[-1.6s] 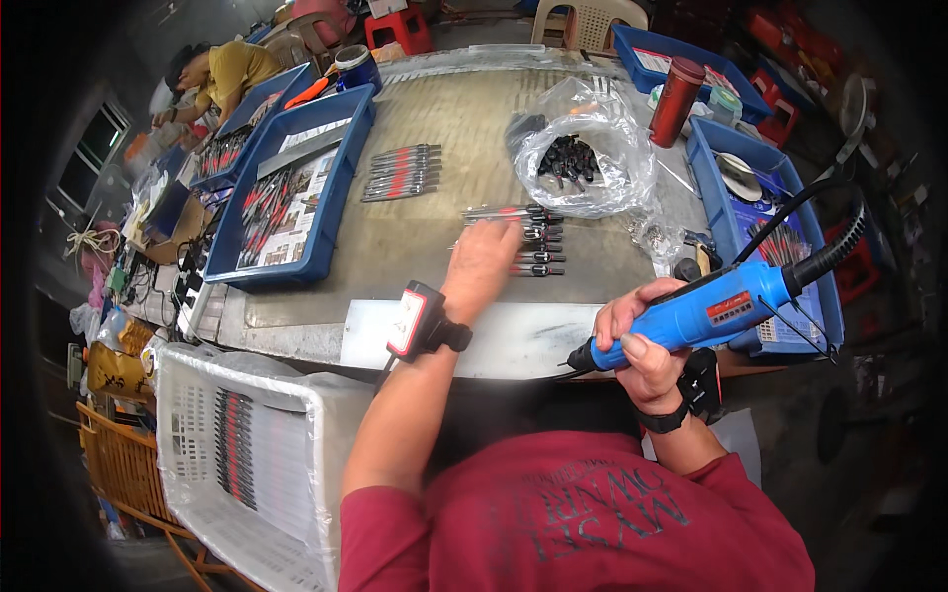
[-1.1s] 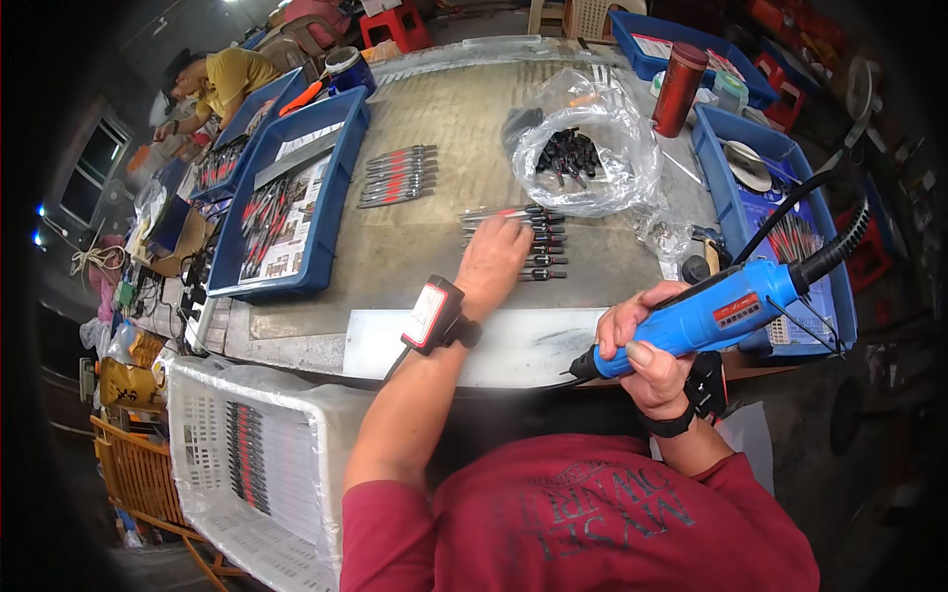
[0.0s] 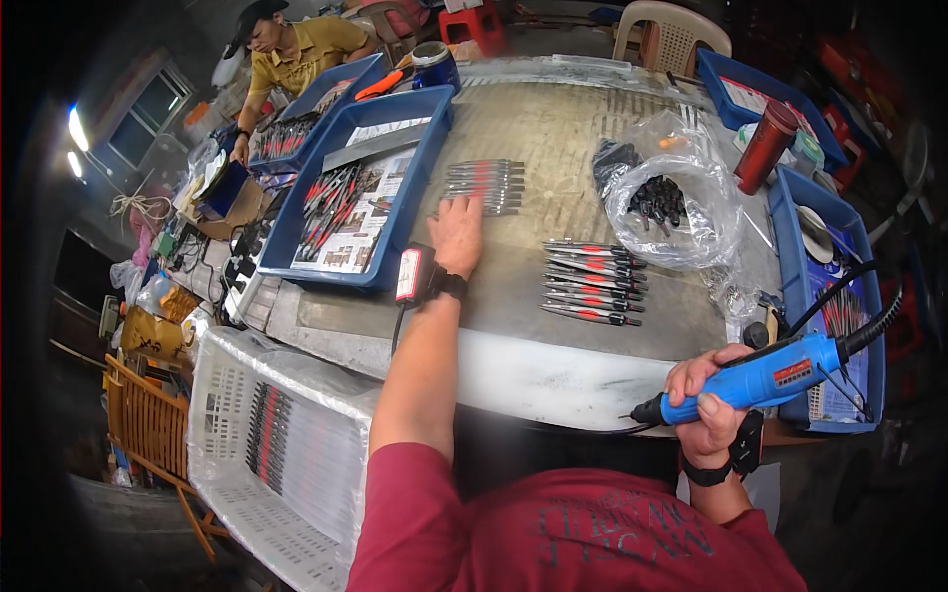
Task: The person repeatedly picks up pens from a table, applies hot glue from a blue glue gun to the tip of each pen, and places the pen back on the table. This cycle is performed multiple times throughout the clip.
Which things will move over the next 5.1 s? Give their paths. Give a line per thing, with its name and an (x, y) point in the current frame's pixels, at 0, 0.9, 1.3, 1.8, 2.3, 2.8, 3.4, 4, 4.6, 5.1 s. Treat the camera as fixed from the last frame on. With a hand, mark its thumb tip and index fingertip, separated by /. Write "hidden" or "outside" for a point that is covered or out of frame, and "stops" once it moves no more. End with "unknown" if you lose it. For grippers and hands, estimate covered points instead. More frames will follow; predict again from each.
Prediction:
blue electric tool: (752, 380) (745, 385) (742, 388) (718, 394) (698, 390) (693, 389) (658, 360) (671, 371) (657, 367) (617, 319)
gray and red pen: (481, 212) (569, 324) (568, 421) (565, 421) (563, 421) stops
left hand: (475, 217)/(475, 208) (564, 329)/(557, 318) (565, 428)/(570, 438) (570, 424)/(575, 438) (572, 424)/(577, 438) (574, 425)/(579, 439) (577, 424)/(580, 443) (575, 422)/(582, 438) (576, 424)/(581, 442) (575, 425)/(579, 445)
right hand: (701, 401)/(726, 349) (698, 400)/(723, 343) (684, 398)/(713, 344) (648, 411)/(681, 346) (618, 408)/(651, 344) (614, 408)/(640, 343) (557, 400)/(578, 355) (579, 404)/(602, 343) (560, 403)/(581, 351) (542, 389)/(549, 336)

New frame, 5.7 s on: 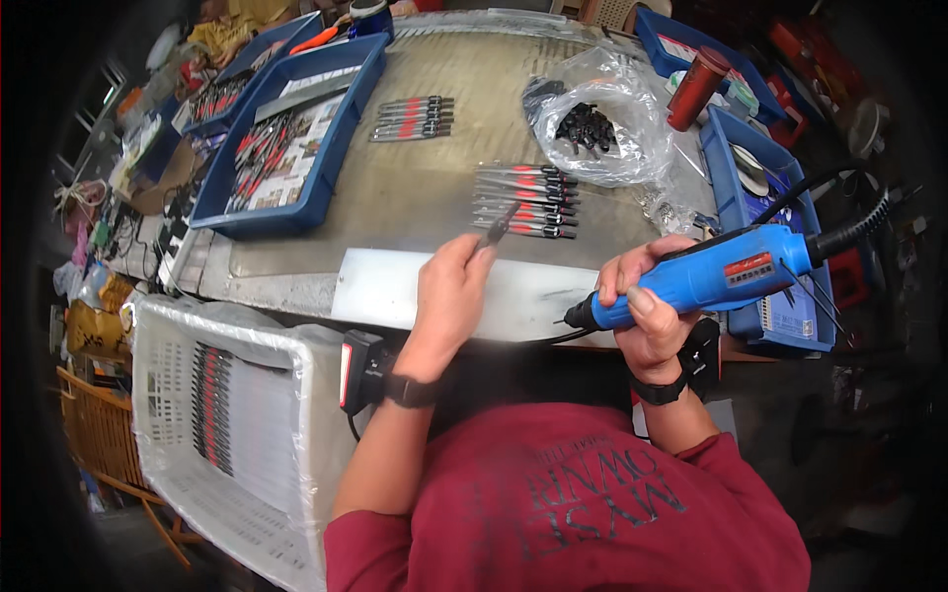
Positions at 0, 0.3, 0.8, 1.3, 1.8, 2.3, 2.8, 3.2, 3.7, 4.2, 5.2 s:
blue electric tool: (702, 277) (710, 285) (707, 282) (701, 283) (695, 268) (693, 270) (699, 277) (693, 273) (671, 273) (655, 271) (612, 233)
gray and red pen: (490, 237) (524, 196) (525, 185) hidden hidden hidden hidden hidden hidden hidden hidden
gray and red pen: (409, 138) (409, 138) (409, 138) (409, 138) (413, 141) (421, 153) (501, 268) (515, 328) (518, 331) stops
left hand: (488, 252)/(481, 245) (515, 221)/(515, 205) (528, 218)/(538, 203) (457, 162)/(457, 147) (405, 147)/(409, 135) (413, 161)/(412, 155) (500, 279)/(495, 273) (512, 341)/(514, 358) (521, 344)/(525, 361) (525, 344)/(530, 361) (528, 347)/(535, 369)
right hand: (630, 296)/(661, 235) (647, 304)/(669, 247) (647, 304)/(666, 249) (647, 297)/(671, 250) (649, 288)/(665, 243) (645, 291)/(659, 243) (640, 292)/(663, 242) (631, 289)/(654, 234) (593, 297)/(623, 230) (573, 297)/(600, 231) (512, 294)/(538, 235)

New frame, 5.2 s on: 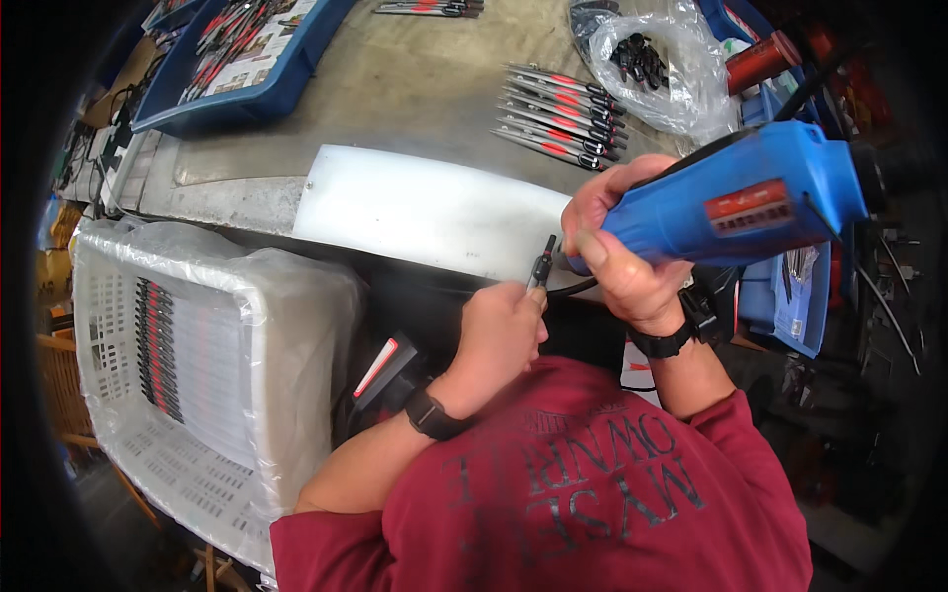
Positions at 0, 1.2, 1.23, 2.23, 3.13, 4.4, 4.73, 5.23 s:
blue electric tool: (720, 201) (716, 209) (714, 207) (776, 270) (777, 283) (761, 267) stops
gray and red pen: (536, 278) (536, 279) (536, 279) (532, 244) (576, 119) hidden hidden hidden
gray and red pen: (425, 13) (425, 13) (425, 13) (425, 13) (425, 13) (426, 20) (431, 25) (467, 38)
left hand: (538, 293)/(542, 320) (538, 289)/(543, 313) (539, 289)/(543, 314) (527, 259)/(528, 280) (558, 149)/(570, 135) (420, 27)/(423, 12) (425, 34)/(424, 20) (458, 50)/(451, 40)
right hand: (568, 240)/(615, 170) (579, 240)/(627, 166) (574, 239)/(622, 165) (692, 264)/(739, 202) (718, 285)/(747, 231) (717, 272)/(731, 226) stops

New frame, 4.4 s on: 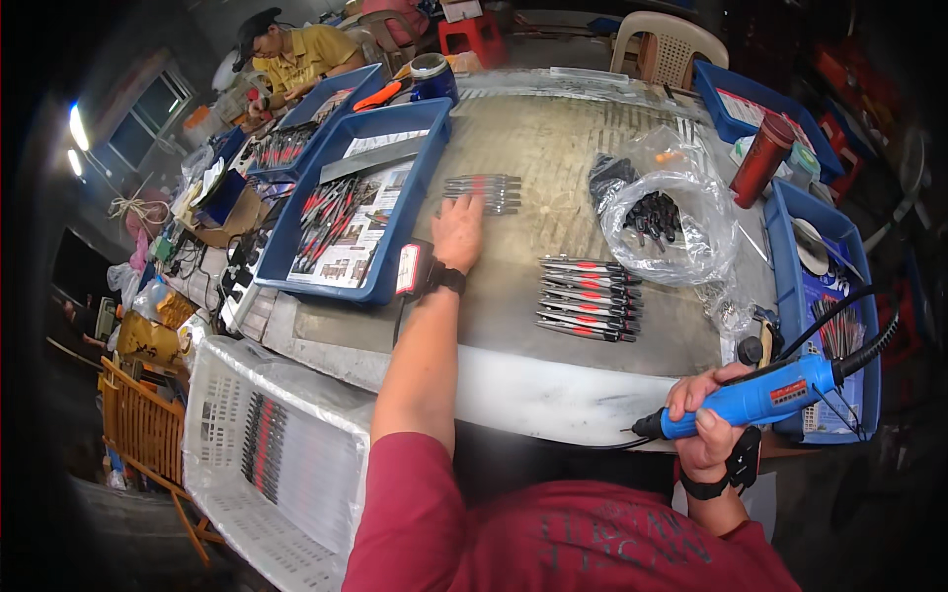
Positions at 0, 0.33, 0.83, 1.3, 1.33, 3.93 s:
blue electric tool: (749, 398) (746, 396) (744, 403) (747, 404) (747, 407) (692, 396)
gray and red pen: (481, 212) (485, 216) (510, 237) (567, 405) (567, 413) hidden
left hand: (478, 218)/(477, 204) (483, 224)/(480, 211) (506, 247)/(499, 238) (566, 419)/(567, 424) (566, 428)/(568, 434) unknown
right hand: (702, 416)/(723, 368) (697, 416)/(719, 365) (692, 420)/(720, 365) (688, 417)/(720, 361) (688, 417)/(720, 361) (607, 417)/(631, 359)

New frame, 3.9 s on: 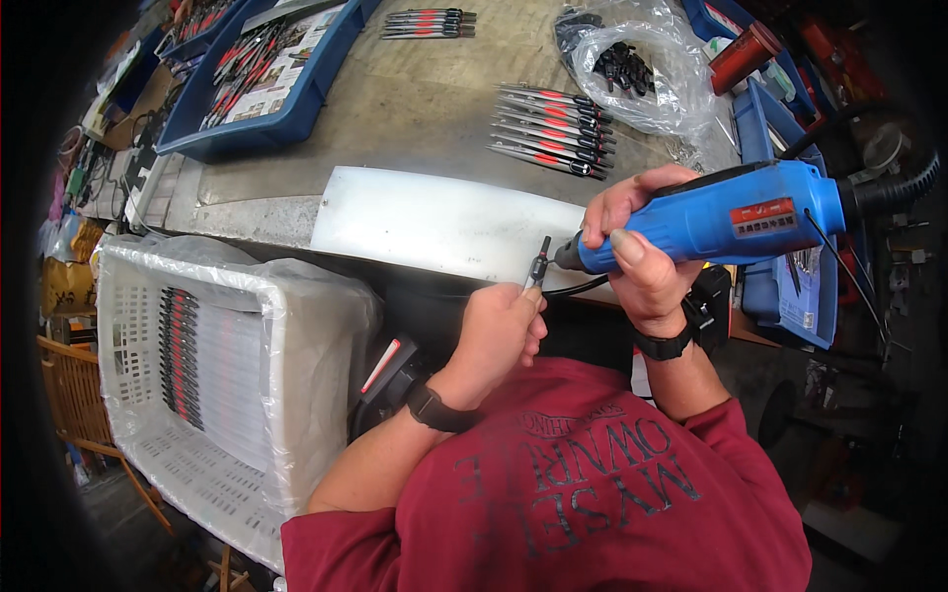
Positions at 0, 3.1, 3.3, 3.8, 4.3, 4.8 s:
blue electric tool: (711, 219) (692, 197) (691, 196) (639, 131) (726, 212) (755, 251)
gray and red pen: hidden hidden hidden (536, 283) (533, 272) (520, 140)
right hand: (606, 238)/(630, 172) (575, 236)/(597, 160) (571, 235)/(602, 156) (519, 217)/(533, 145) (613, 224)/(649, 157) (691, 257)/(715, 203)

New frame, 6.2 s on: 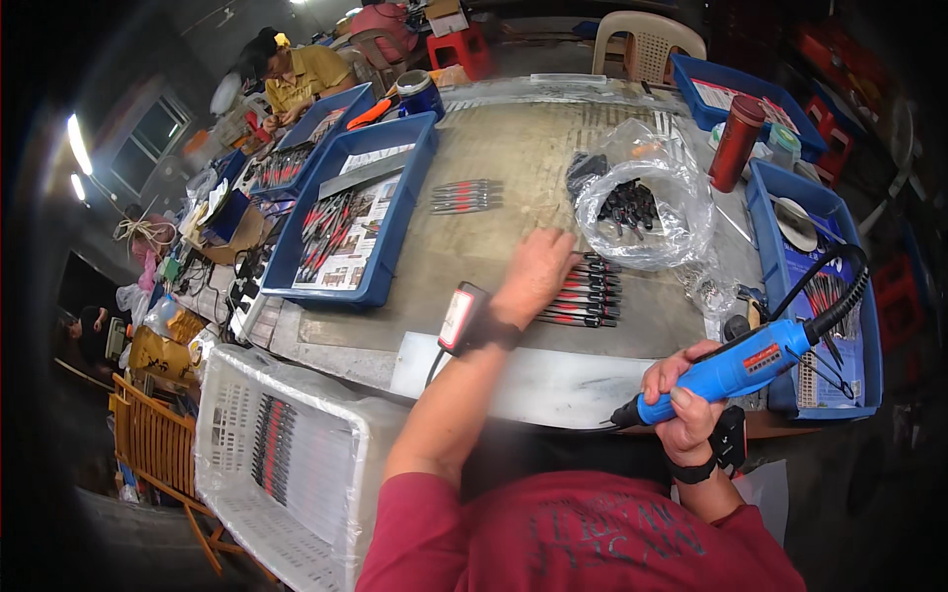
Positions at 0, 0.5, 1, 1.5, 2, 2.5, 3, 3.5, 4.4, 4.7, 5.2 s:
blue electric tool: (726, 371) (721, 363) (717, 357) (719, 365) (719, 362) (714, 365) (685, 371) (664, 369) (647, 369) (628, 344) (634, 358)
gray and red pen: (465, 210) (469, 208) (472, 215) (476, 226) (520, 269) (550, 408) (550, 424) (551, 418) stops
left hand: (574, 258)/(570, 244) (467, 221)/(466, 208) (473, 218)/(467, 209) (473, 232)/(470, 226) (518, 276)/(513, 264) (549, 419)/(556, 431) (557, 421)/(563, 435) stops
right hand: (673, 392)/(694, 344) (678, 387)/(692, 340) (675, 382)/(688, 334) (674, 388)/(688, 341) (668, 383)/(689, 334) (654, 380)/(679, 329) (613, 390)/(642, 331) (589, 394)/(618, 329) (558, 395)/(582, 337) (539, 391)/(566, 337) (551, 395)/(568, 331)

